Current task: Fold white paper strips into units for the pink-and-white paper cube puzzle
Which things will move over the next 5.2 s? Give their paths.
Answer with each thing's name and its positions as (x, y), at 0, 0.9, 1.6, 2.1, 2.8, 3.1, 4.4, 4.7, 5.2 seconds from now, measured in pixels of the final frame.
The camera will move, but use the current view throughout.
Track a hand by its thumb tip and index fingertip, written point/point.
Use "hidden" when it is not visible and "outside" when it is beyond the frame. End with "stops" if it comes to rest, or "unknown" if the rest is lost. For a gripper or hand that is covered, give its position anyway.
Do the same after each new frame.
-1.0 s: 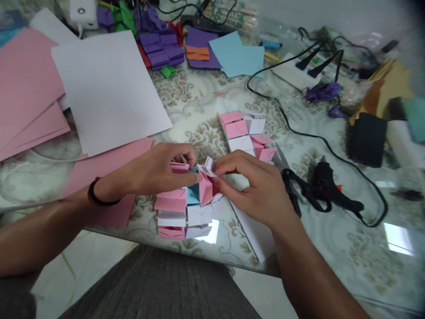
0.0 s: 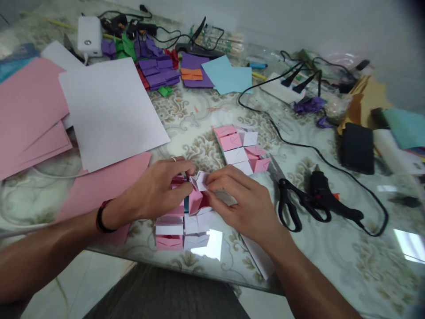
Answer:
pink-and-white paper cube puzzle: (183, 212) (184, 215) (182, 215) (182, 216) (182, 217) (182, 219) (185, 234) stops
left hand: (186, 182)/(187, 187) (185, 172)/(187, 186) (188, 177)/(189, 180) (191, 174)/(189, 181) (192, 180)/(189, 188) (188, 180)/(189, 186) (189, 189)/(187, 194) (191, 191)/(189, 195) (186, 189)/(186, 197)
right hand: (210, 187)/(209, 199) (212, 186)/(212, 197) (211, 181)/(209, 185) (210, 181)/(207, 187) (198, 186)/(198, 189) (198, 201)/(194, 188) (196, 192)/(190, 196) stops

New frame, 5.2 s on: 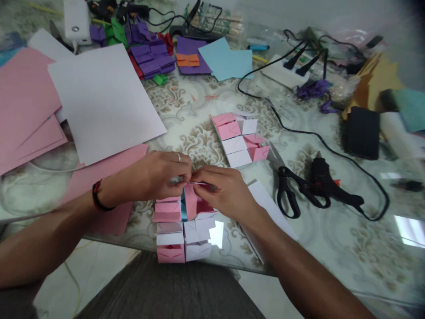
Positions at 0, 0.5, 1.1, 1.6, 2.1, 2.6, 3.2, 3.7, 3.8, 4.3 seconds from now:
pink-and-white paper cube puzzle: (183, 221) (183, 221) (191, 203) (188, 202) (184, 201) (181, 191) (186, 194) (188, 180) stops
left hand: (183, 179)/(183, 187) (179, 180)/(180, 186) (170, 146)/(170, 149) (171, 144)/(172, 139) (185, 172)/(180, 177) (179, 146)/(171, 155) (182, 166)/(181, 170) (181, 157)/(187, 158) (186, 169)/(195, 160) (174, 191)/(181, 183)
right hand: (193, 182)/(188, 186) (194, 182)/(190, 188) (208, 169)/(198, 167) (205, 200)/(200, 186) (201, 204)/(201, 196) (223, 197)/(228, 206) (210, 186)/(205, 189) (218, 179)/(209, 180) (213, 182)/(206, 180) (203, 197)/(204, 199)

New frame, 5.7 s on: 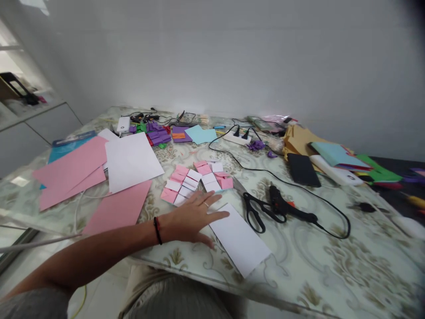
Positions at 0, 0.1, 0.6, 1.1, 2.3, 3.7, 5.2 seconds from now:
white paper strips: (238, 237) (238, 237) (241, 240) (217, 215) (203, 186) (204, 188) (202, 214)
left hand: (221, 252)/(231, 216) (232, 259)/(238, 222) (242, 243)/(247, 212) (210, 205)/(220, 182) (186, 182)/(196, 180) (189, 183)/(195, 183) (200, 199)/(203, 190)

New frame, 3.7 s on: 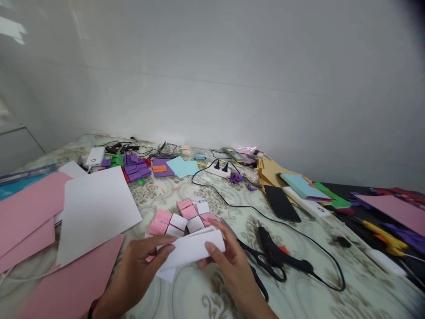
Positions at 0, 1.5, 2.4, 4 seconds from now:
white paper strips: (190, 249) (190, 296) (192, 302) (190, 283)
left hand: (171, 245)/(178, 242) (185, 270)/(188, 250) (181, 263)/(186, 255) (185, 265)/(177, 281)
right hand: (207, 239)/(204, 225) (191, 263)/(199, 282) (194, 256)/(198, 271) (194, 259)/(198, 269)

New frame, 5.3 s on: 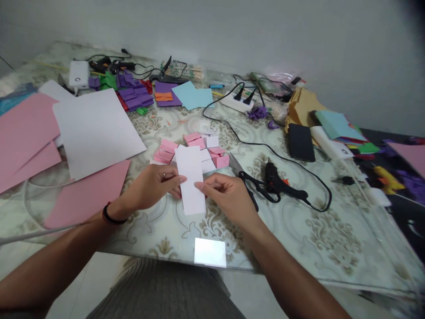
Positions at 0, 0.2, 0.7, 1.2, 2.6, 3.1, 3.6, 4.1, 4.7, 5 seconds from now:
white paper strips: (191, 180) (194, 175) (189, 169) (190, 179) (196, 214) (178, 169) (206, 187) (192, 206) (205, 232) (215, 220)
left hand: (187, 179)/(184, 188) (190, 187)/(186, 192) (187, 181)/(183, 189) (187, 175)/(184, 181) (190, 190)/(186, 195) (159, 148)/(157, 151) (187, 175)/(191, 178) (190, 187)/(180, 196) (188, 194)/(204, 184) (194, 195)/(193, 203)
right hand: (195, 184)/(202, 193) (198, 180)/(202, 190) (193, 185)/(200, 192) (194, 183)/(199, 193) (190, 192)/(195, 199) (217, 179)/(220, 185) (214, 184)/(213, 186) (200, 185)/(209, 195) (202, 192)/(205, 207) (189, 208)/(185, 215)

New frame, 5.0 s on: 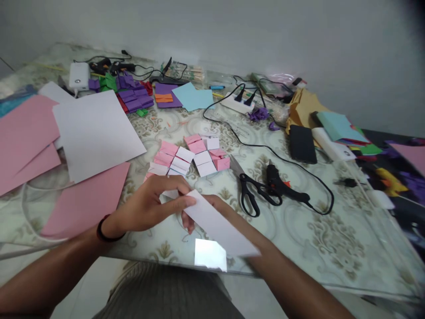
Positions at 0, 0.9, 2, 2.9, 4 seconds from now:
white paper strips: (216, 225) (204, 220) (191, 195) (189, 193) (189, 197)
left hand: (195, 200)/(194, 207) (193, 196)/(183, 209) (186, 191)/(179, 204) (187, 192)/(187, 195) (188, 196)/(188, 198)
right hand: (189, 213)/(185, 219) (195, 196)/(197, 206) (203, 186)/(201, 189) (193, 192)/(189, 193) (194, 194)/(192, 196)

